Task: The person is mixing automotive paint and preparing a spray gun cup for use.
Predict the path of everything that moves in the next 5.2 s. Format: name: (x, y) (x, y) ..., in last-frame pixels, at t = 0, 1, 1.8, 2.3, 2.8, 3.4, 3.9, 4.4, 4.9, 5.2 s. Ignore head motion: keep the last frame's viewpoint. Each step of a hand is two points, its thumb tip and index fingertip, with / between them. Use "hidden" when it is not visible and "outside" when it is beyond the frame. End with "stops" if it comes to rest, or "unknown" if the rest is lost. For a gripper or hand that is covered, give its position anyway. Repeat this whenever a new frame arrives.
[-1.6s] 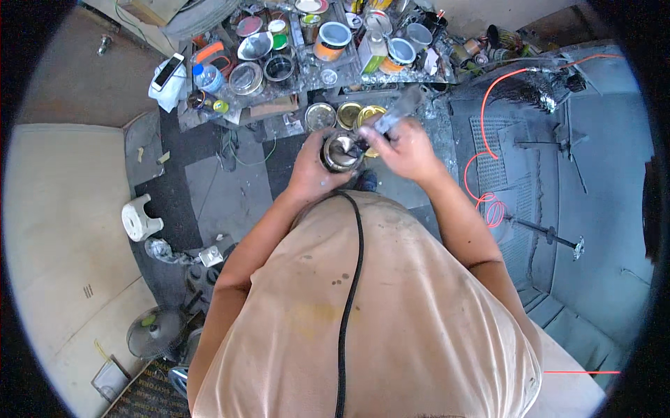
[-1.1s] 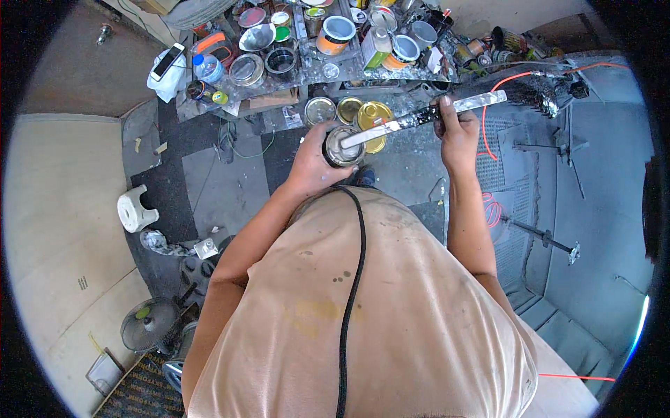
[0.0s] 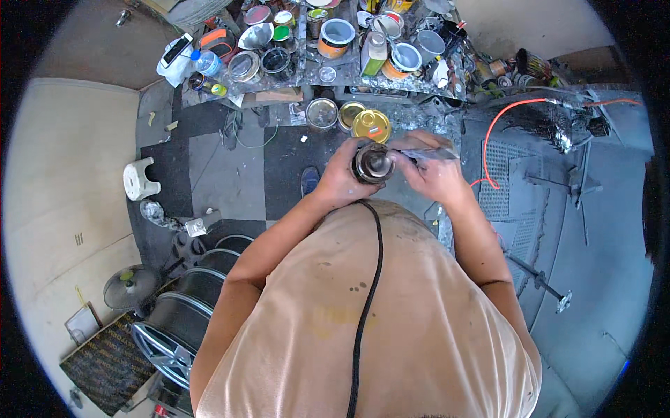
metal paint mixing can: (373, 163) (377, 121) (363, 96) (383, 100) (384, 111) (363, 128) (365, 115) (363, 125) (356, 140) (362, 135)
long stirring stick: (417, 155) (427, 87) (432, 91) (436, 94) (439, 115) (425, 148) (427, 129) (424, 145) (415, 169) (422, 161)
orange paint can with grey rim: (335, 39) (335, 39) (335, 39) (335, 39) (335, 39) (335, 39) (341, 41) outside (387, 14) (379, 10)
left hand: (376, 185)/(370, 144) (383, 141)/(375, 95) (324, 91)/(329, 64) (297, 96)/(299, 82) (305, 49)/(308, 39) (315, 32)/(334, 23) (335, 54)/(354, 33) (364, 13)/outside (377, 22)/(397, 4) (348, 16)/outside
right hand: (394, 156)/(393, 148) (376, 147)/(392, 111) (348, 111)/(385, 84) (371, 112)/(402, 89) (366, 121)/(411, 108) (342, 134)/(393, 133) (346, 123)/(397, 118) (342, 131)/(394, 131) (336, 145)/(388, 148) (339, 139)/(391, 142)

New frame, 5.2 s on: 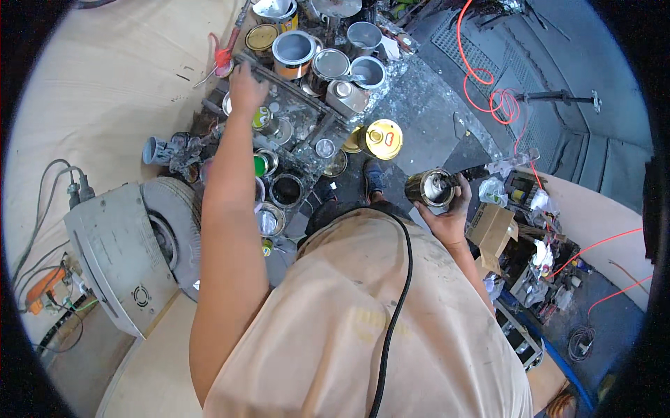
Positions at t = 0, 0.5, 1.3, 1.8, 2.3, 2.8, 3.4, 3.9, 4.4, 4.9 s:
metal paint mixing can: (431, 188) (416, 186) (411, 189) (395, 183) (410, 180) (406, 162) (353, 146) (360, 148) (357, 151) (379, 165)
long stirring stick: (487, 170) (471, 156) (462, 161) (443, 144) (457, 145) (446, 118) (317, 88) (300, 105) (331, 86) (404, 119)
small metal paint tin: (265, 121) (282, 118) (307, 115) (299, 120) (304, 116) (309, 121) (337, 131) (345, 135) (340, 142) (310, 133)
left hand: (268, 85)/(253, 63) (257, 127)/(258, 105) (312, 118)/(300, 106) (271, 115)/(262, 108) (304, 131)/(287, 107) (317, 135)/(296, 108) (342, 150)/(323, 115) (353, 152)/(332, 120) (349, 160)/(328, 129) (325, 150)/(301, 127)
right hand: (419, 205)/(456, 175) (410, 200)/(442, 162) (403, 202)/(435, 165) (393, 195)/(417, 155) (401, 192)/(424, 155) (400, 175)/(416, 135) (379, 143)/(349, 108) (384, 136)/(348, 111) (382, 149)/(355, 114) (381, 177)/(391, 134)

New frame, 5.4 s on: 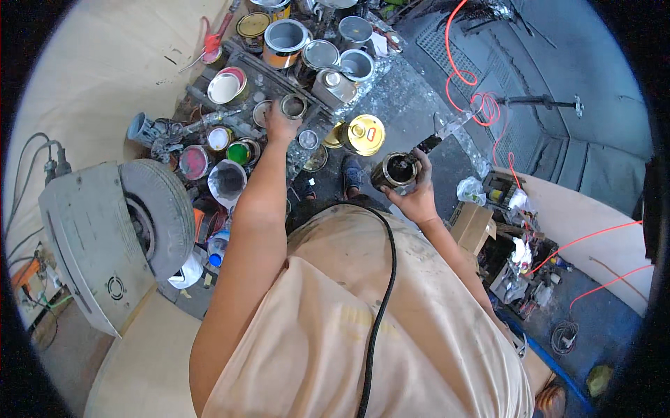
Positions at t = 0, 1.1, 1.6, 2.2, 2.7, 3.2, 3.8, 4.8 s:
metal paint mixing can: (398, 171) (390, 60) (380, 62) stops
long stirring stick: (441, 135) (420, 42) (409, 41) (403, 43) stops
small yellow paint tin: (221, 140) (221, 140) (221, 140) (221, 140) (221, 138) (263, 149) (335, 166) (309, 90)
white and gold tin lid: (218, 139) (218, 139) (218, 139) (218, 139) (218, 136) (263, 149) (319, 157) (275, 204)
left hand: (297, 120)/(283, 100) (317, 234)/(305, 228) (336, 217)/(325, 211) (254, 129)/(243, 134) (229, 139)/(208, 139) (272, 155)/(248, 133) (318, 166)/(314, 149) (264, 202)/(274, 193)
right hand: (386, 189)/(414, 150) (371, 77)/(386, 57) (368, 83)/(374, 59) (408, 160)/(404, 136) (414, 183)/(413, 168) (353, 173)/(347, 149) (345, 178)/(334, 142) (325, 97)/(306, 71)

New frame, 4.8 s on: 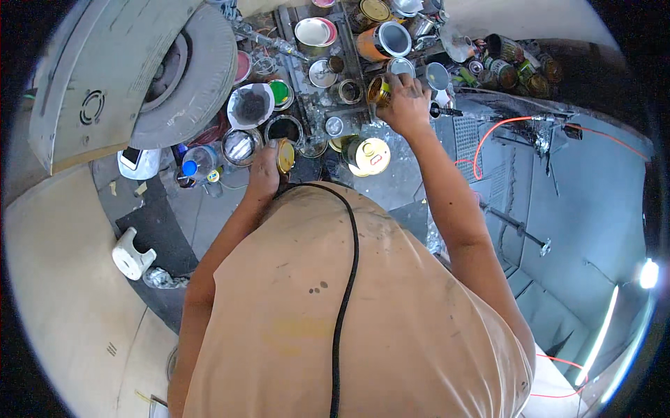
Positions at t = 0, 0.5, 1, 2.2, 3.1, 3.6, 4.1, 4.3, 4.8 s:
small yellow paint tin: (383, 91) (380, 82) (379, 80) (377, 80) (376, 81) (372, 79) (382, 92) (383, 100) (372, 115)
white and gold tin lid: (285, 156) (281, 158) (280, 155) (281, 158) (283, 158) (283, 156) (278, 157) (282, 152) (306, 127)
left hand: (273, 148)/(282, 147) (272, 151)/(283, 149) (268, 149)/(279, 144) (269, 146)/(283, 146) (277, 151)/(281, 149) (269, 144)/(283, 146) (269, 150)/(277, 143) (276, 144)/(283, 141) (302, 132)/(306, 120)
right hand: (386, 106)/(390, 76) (383, 97)/(381, 68) (386, 94)/(381, 63) (392, 82)/(379, 59) (389, 81)/(379, 60) (381, 78)/(375, 59) (383, 105)/(396, 84) (375, 115)/(393, 95) (364, 134)/(384, 104)

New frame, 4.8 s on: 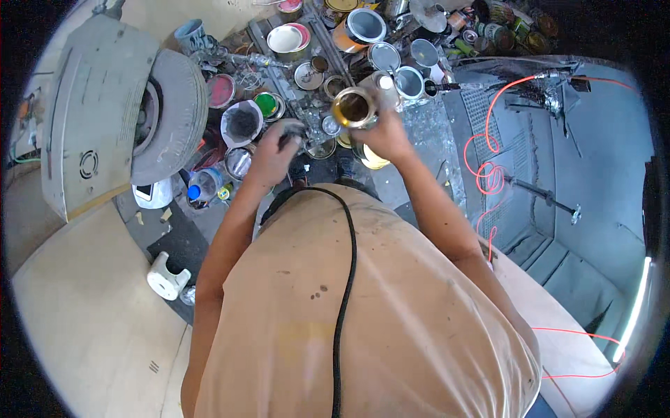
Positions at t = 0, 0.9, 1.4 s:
small yellow paint tin: (354, 109) (270, 166) (290, 127)
left hand: (291, 139)/(294, 127) (285, 184)/(261, 153) (295, 149)/(274, 119)
right hand: (351, 129)/(365, 94) (324, 107)/(351, 85) (335, 99)/(352, 63)

